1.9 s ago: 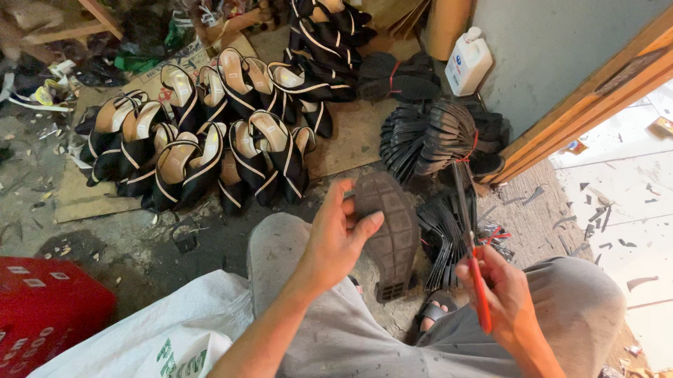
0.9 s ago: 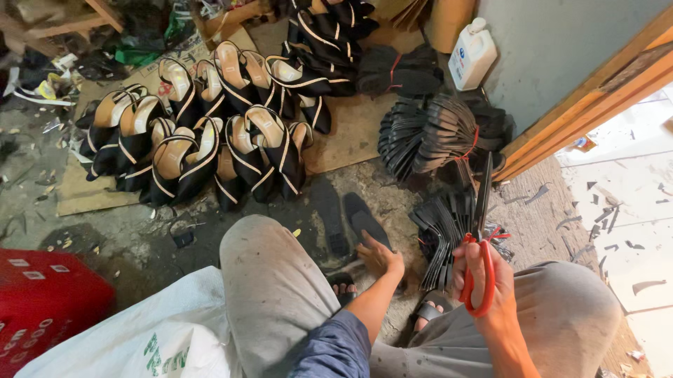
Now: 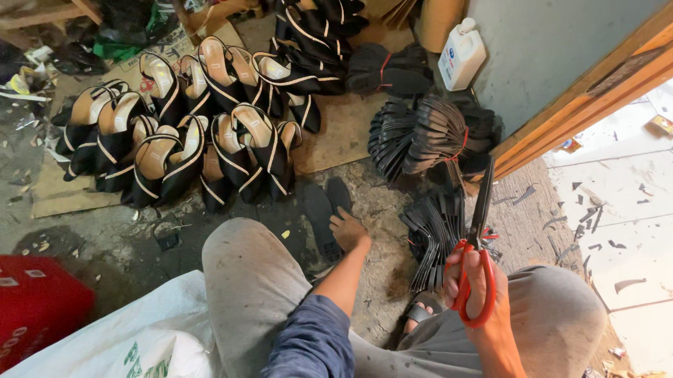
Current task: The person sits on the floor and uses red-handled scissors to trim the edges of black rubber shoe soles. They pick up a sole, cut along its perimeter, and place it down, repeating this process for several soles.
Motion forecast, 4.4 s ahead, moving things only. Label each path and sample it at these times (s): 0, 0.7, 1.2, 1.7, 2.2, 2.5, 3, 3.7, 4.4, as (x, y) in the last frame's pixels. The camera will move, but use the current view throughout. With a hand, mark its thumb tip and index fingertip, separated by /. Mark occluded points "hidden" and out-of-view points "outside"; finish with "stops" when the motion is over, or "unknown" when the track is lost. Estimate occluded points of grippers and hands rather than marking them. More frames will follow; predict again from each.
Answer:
red-handled scissors: (475, 248) (545, 261) (540, 256) (538, 253) (590, 288) (590, 291) (594, 295) (566, 275) (454, 271)
black rubber sole: (341, 205) (352, 214) stops
fanned stack of black soles: (437, 236) (437, 236) (442, 229) (413, 250) (428, 253) stops
dark grey rubber sole: hidden hidden hidden (468, 235) (468, 235) (469, 231) (481, 242) (426, 232) (423, 241)
left hand: (368, 220)/(333, 199) (457, 231)/(396, 211) (465, 244)/(404, 195) (402, 221)/(368, 214) (428, 224)/(416, 192) (498, 255)/(517, 238) (478, 244)/(469, 247) (420, 237)/(415, 202) (377, 268)/(376, 224)
right hand: (476, 252)/(453, 259) (560, 272)/(512, 264) (554, 266)/(509, 260) (550, 263)/(505, 259) (606, 316)/(535, 288) (602, 314)/(537, 294) (606, 318)/(542, 292) (580, 290)/(526, 276) (403, 309)/(425, 282)

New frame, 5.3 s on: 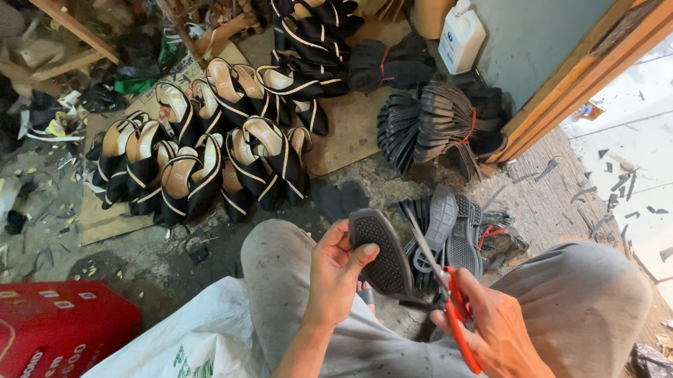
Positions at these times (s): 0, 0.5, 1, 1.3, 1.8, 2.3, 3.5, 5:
red-handled scissors: (444, 281) (438, 284) (434, 287) (436, 291) (440, 285) (466, 278) (466, 278) (444, 280)
black rubber sole: (381, 257) (389, 268) (380, 256) (379, 254) (387, 261) (375, 256) (380, 257) (359, 217)
left hand: (375, 246)/(371, 226) (384, 256)/(380, 235) (377, 249)/(370, 228) (374, 250)/(368, 229) (384, 257)/(379, 234) (376, 257)/(382, 229) (375, 255)/(385, 229) (381, 239)/(367, 215)
right hand: (438, 317)/(447, 279) (422, 313)/(447, 271) (418, 318)/(443, 280) (416, 320)/(449, 291) (426, 317)/(450, 274) (457, 314)/(479, 268) (473, 314)/(483, 268) (438, 318)/(452, 285)

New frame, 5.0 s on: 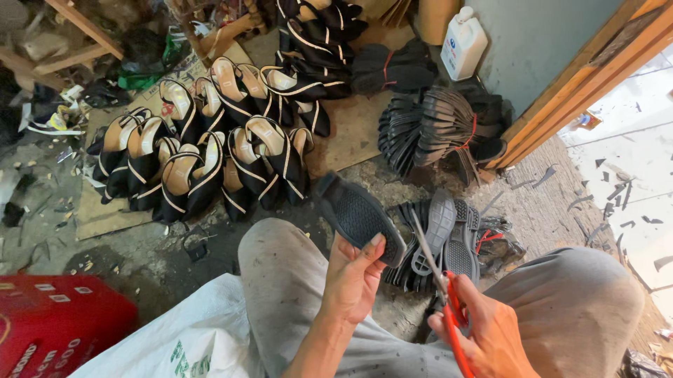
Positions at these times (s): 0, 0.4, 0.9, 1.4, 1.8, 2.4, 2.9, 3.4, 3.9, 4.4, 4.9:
red-handled scissors: (442, 283) (437, 285) (436, 292) (436, 293) (435, 293) (435, 293) (437, 293) (435, 297) (435, 284) (429, 277) (432, 277)
black rubber sole: (360, 218) (362, 226) (362, 227) (364, 227) (360, 233) (361, 224) (358, 230) (364, 235) (367, 241) (372, 245) (375, 247)
left hand: (380, 240)/(368, 216) (387, 254)/(359, 211) (382, 255)/(358, 212) (387, 262)/(365, 218) (367, 243)/(358, 216) (381, 257)/(363, 218) (363, 243)/(349, 212) (377, 252)/(356, 216) (361, 229)/(356, 210) (365, 241)/(359, 214) (377, 253)/(374, 223)
right hand: (434, 321)/(449, 288) (424, 321)/(445, 272) (422, 323)/(443, 282) (425, 327)/(447, 300) (424, 325)/(442, 291) (422, 325)/(449, 300) (426, 327)/(446, 297) (422, 325)/(455, 307) (420, 311)/(454, 306) (414, 311)/(435, 262) (412, 310)/(443, 276)

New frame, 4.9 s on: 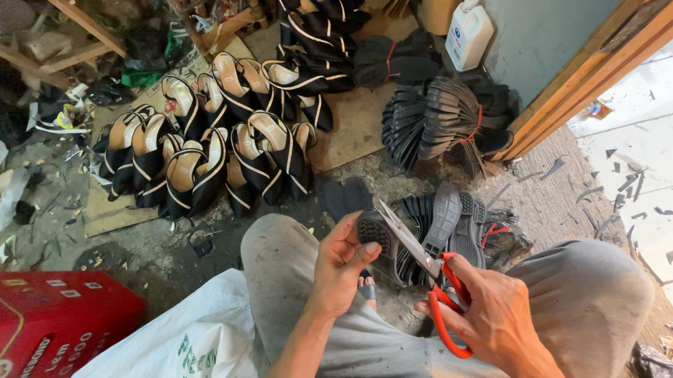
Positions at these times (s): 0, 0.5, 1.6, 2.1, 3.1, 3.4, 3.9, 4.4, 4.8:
red-handled scissors: (436, 271) (452, 278) (457, 279) (478, 271) (427, 269) (430, 273) (433, 284) (437, 284) (432, 289)
black rubber sole: (379, 242) (370, 235) (366, 245) (407, 208) (360, 212) (339, 200) (337, 192) (336, 210) (345, 211)
left hand: (380, 247)/(377, 217) (372, 248)/(376, 215) (353, 253)/(374, 231) (368, 253)/(365, 221) (377, 247)/(348, 211) (370, 242)/(337, 201) (360, 243)/(334, 191) (341, 228)/(333, 202) (366, 243)/(346, 198)
right hand: (416, 304)/(448, 270) (441, 312)/(458, 267) (457, 316)/(476, 281) (464, 287)/(475, 284) (406, 303)/(441, 261) (404, 308)/(438, 263) (423, 318)/(444, 274) (424, 322)/(442, 272) (418, 326)/(438, 282)

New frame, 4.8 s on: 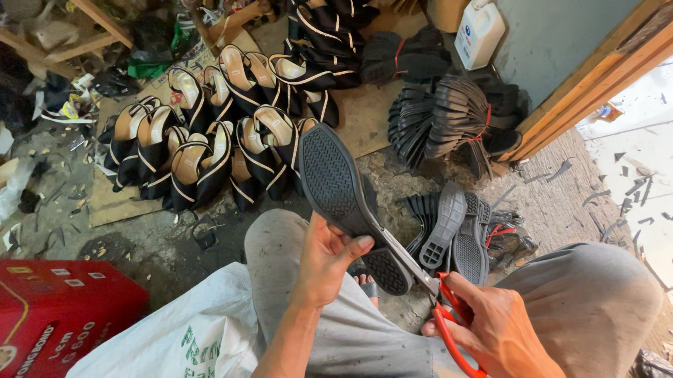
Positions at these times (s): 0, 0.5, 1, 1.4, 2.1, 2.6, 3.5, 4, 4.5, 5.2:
red-handled scissors: (435, 289) (431, 292) (437, 291) (434, 284) (432, 278) (435, 274) (454, 262) (485, 234) (500, 236) (524, 242)
black rubber sole: (351, 208) (353, 219) (378, 233) (382, 251) (380, 251) (384, 249) (385, 224) (345, 228) (365, 200) (369, 205)
left hand: (371, 241)/(352, 194) (367, 236)/(356, 206) (369, 233)/(367, 212) (378, 241)/(369, 215) (377, 239)/(369, 216) (382, 245)/(373, 218) (366, 236)/(373, 210) (318, 196)/(352, 197) (366, 188)/(343, 177) (444, 213)/(414, 184)
right hand: (421, 325)/(442, 282) (427, 315)/(447, 303) (426, 304)/(449, 308) (419, 303)/(436, 291) (432, 295)/(447, 286) (432, 292)/(451, 291) (446, 274)/(454, 278) (483, 239)/(463, 253) (502, 243)/(478, 251) (528, 249)/(498, 256)

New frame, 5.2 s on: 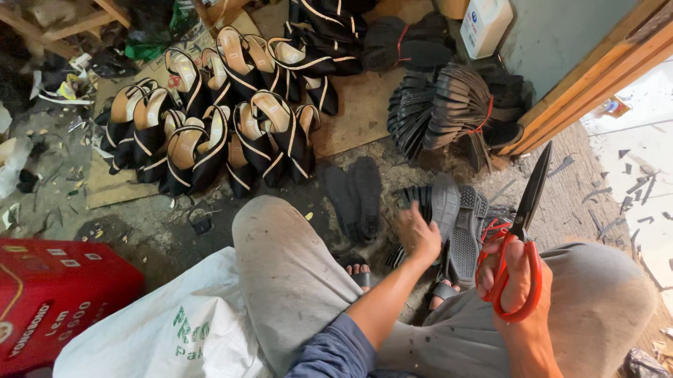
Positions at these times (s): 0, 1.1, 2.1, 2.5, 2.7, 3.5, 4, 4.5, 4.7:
red-handled scissors: (517, 237) (515, 230) (475, 240) (513, 229) (507, 230) (494, 228) (496, 228) (442, 222) (414, 206)
small bunch of black soles: (342, 200) (435, 185) (423, 236) (393, 227) (391, 220) (381, 194) (399, 212) (380, 200) (363, 181)
left hand: (440, 206)/(411, 175) (446, 239)/(408, 179) (409, 226)/(403, 203) (382, 200)/(418, 192) (368, 182)/(395, 188) (374, 185)/(373, 179) (391, 197)/(394, 189) (387, 199)/(376, 177) (378, 182)/(371, 189)
right hand: (521, 244)/(491, 251) (492, 235)/(475, 250) (443, 261)/(448, 250) (477, 241)/(477, 239) (473, 243)/(475, 238) (453, 249)/(458, 242) (453, 246)/(464, 237) (405, 252)/(449, 230) (399, 235)/(429, 209)

